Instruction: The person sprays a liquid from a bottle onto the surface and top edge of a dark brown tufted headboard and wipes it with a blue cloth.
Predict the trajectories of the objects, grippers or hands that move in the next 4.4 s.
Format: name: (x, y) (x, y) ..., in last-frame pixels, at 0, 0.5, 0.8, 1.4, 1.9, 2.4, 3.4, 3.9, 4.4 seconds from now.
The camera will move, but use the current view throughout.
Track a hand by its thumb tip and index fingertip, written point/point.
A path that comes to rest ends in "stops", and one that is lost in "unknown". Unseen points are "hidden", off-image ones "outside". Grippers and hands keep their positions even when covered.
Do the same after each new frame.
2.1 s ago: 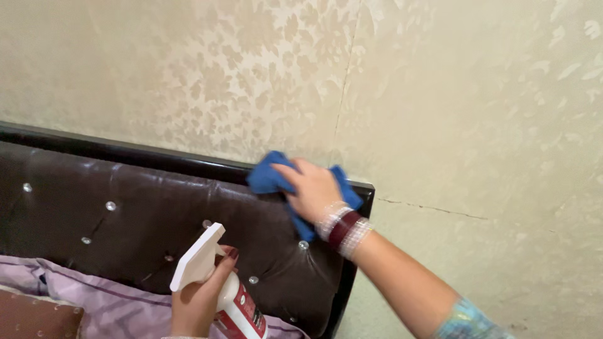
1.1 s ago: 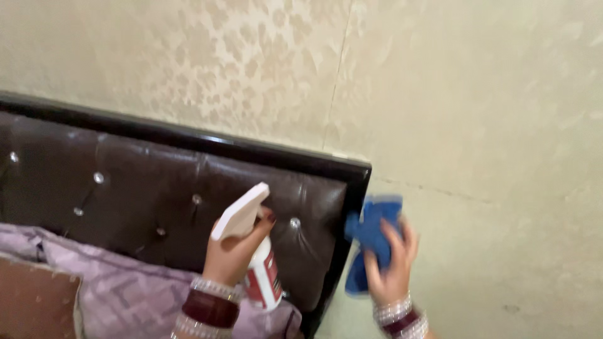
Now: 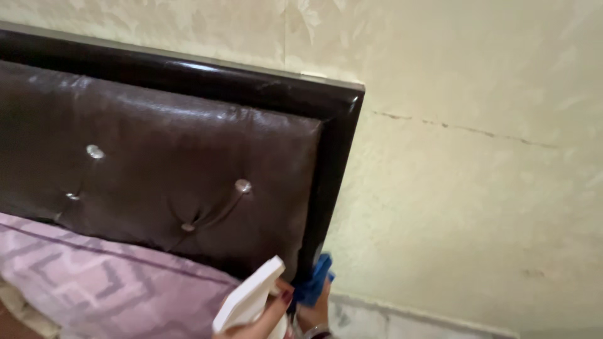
white spray bottle with red label: (258, 309) (190, 330) outside outside outside outside outside outside outside
blue cloth: (315, 280) (263, 282) (229, 211) (194, 168) (132, 147) (84, 126) outside outside outside
left hand: (282, 293)/(278, 279) (218, 315)/(216, 300) (155, 303)/(160, 295) outside outside outside outside outside outside
right hand: (294, 283)/(316, 259) (283, 262)/(289, 248) (240, 204)/(257, 171) (166, 175)/(141, 137) (101, 152)/(85, 119) (38, 127)/(23, 101) outside outside outside

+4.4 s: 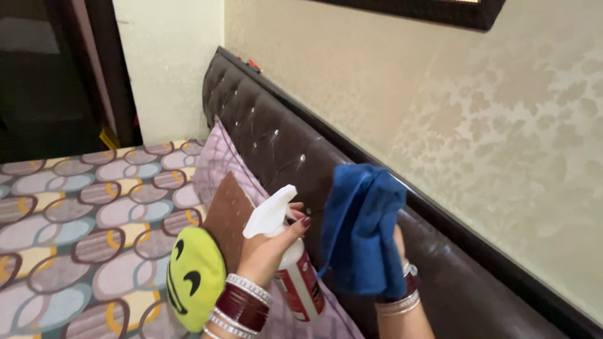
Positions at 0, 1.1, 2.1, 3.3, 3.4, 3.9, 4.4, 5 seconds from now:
white spray bottle with red label: (290, 256) (281, 326) outside (315, 244) (320, 241) (293, 229) (290, 218) (305, 221)
blue cloth: (364, 229) (336, 297) (320, 256) (458, 259) (479, 278) (490, 308) (427, 266) (389, 257)
left hand: (305, 223)/(296, 198) (303, 278)/(295, 241) (245, 306)/(240, 291) (333, 218)/(335, 210) (338, 216)/(342, 210) (307, 202)/(308, 199) (308, 196)/(308, 194) (322, 198)/(321, 195)
right hand: (373, 215)/(352, 204) (349, 282)/(347, 258) (318, 263)/(334, 227) (445, 257)/(446, 233) (471, 279)/(471, 253) (473, 297)/(483, 279) (404, 267)/(407, 226) (380, 271)/(393, 233)

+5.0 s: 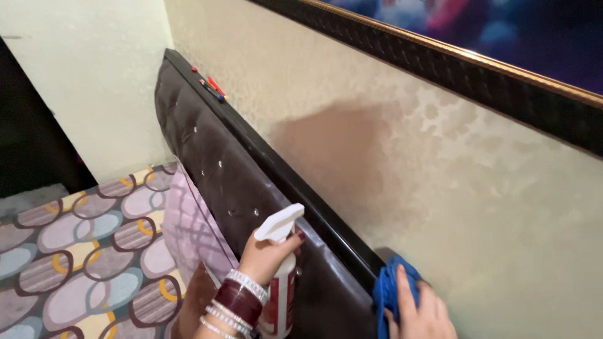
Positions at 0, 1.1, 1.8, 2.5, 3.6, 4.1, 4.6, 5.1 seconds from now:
white spray bottle with red label: (281, 271) (269, 193) (250, 170) (251, 158) (189, 224) (183, 235) (185, 236) (163, 236)
blue cloth: (396, 297) (375, 234) (374, 244) (394, 252) (273, 120) (288, 156) (318, 219) (264, 148)
left hand: (301, 236)/(300, 229) (300, 171)/(296, 165) (272, 147)/(273, 142) (267, 130)/(264, 133) (205, 222)/(204, 205) (192, 218)/(196, 211) (194, 216)/(199, 210) (177, 228)/(181, 220)
right hand: (385, 313)/(398, 266) (360, 225)/(374, 194) (362, 231)/(376, 202) (381, 242)/(395, 214) (262, 114)/(265, 97) (288, 164)/(267, 152) (309, 240)/(284, 217) (249, 158)/(236, 149)

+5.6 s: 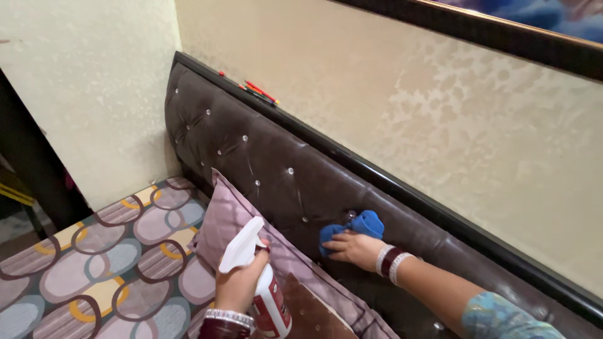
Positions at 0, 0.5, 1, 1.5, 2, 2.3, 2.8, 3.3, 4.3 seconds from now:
white spray bottle with red label: (261, 281) (311, 256) (367, 242) (405, 253) (350, 245) (342, 247) (369, 243) (348, 231) (311, 214)
blue cloth: (353, 232) (426, 267) (487, 216) (471, 214) (426, 196) (393, 175) (511, 248) (529, 274) (391, 205)
left hand: (264, 253)/(265, 244) (320, 225)/(320, 215) (382, 214)/(383, 205) (425, 229)/(427, 220) (365, 220)/(365, 211) (354, 222)/(356, 215) (383, 217)/(382, 205) (359, 205)/(356, 186) (318, 186)/(294, 158)
right hand: (348, 260)/(330, 256) (433, 269)/(403, 255) (523, 197)/(526, 179) (495, 214)/(504, 186) (404, 175)/(408, 156) (372, 161)/(378, 138) (506, 236)/(507, 208) (505, 253)/(509, 222) (365, 187)/(364, 167)

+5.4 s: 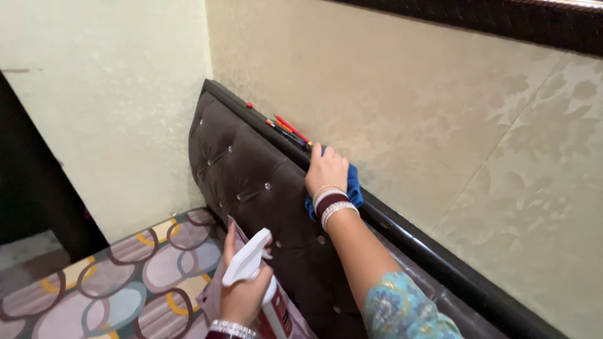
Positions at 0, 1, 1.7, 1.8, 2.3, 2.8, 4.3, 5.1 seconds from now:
white spray bottle with red label: (264, 287) (247, 328) (246, 315) (268, 316) (370, 332) outside outside outside
blue cloth: (339, 190) (401, 292) (355, 221) (375, 238) (497, 330) outside outside outside
left hand: (266, 268)/(233, 223) (252, 306)/(230, 248) (254, 292)/(237, 237) (273, 292)/(259, 235) (391, 314)/(385, 241) (525, 330)/(510, 246) outside outside
right hand: (317, 161)/(318, 147) (373, 290)/(379, 255) (355, 208)/(351, 186) (373, 220)/(370, 200) (485, 303)/(483, 270) outside unknown

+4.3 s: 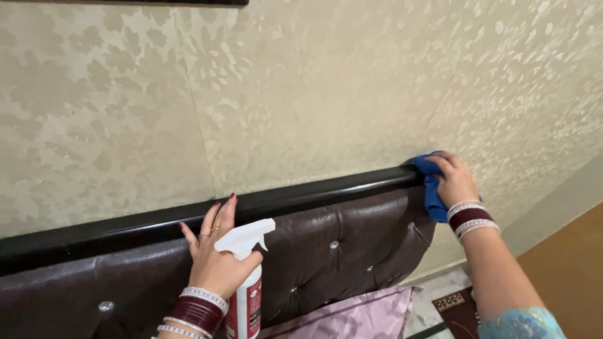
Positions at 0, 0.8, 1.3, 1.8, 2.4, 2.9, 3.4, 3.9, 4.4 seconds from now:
white spray bottle with red label: (245, 282) (258, 271) (371, 253) (371, 246) (377, 248) (384, 239) (384, 245) (383, 253) (330, 251)
blue cloth: (433, 185) (430, 196) (437, 215) (422, 205) (416, 222) (426, 221) (430, 220) (431, 221) (397, 232)
left hand: (259, 251)/(231, 193) (271, 243)/(260, 206) (400, 218)/(398, 212) (391, 206)/(387, 213) (397, 203)/(392, 212) (400, 201)/(398, 207) (400, 208)/(397, 212) (400, 213)/(399, 215) (347, 226)/(346, 203)
right hand: (437, 175)/(428, 159) (435, 169)/(446, 165) (439, 189)/(446, 180) (437, 184)/(445, 184) (415, 200)/(422, 189) (420, 207)/(422, 189) (428, 203)/(428, 187) (431, 197)/(434, 187) (367, 230)/(365, 208)

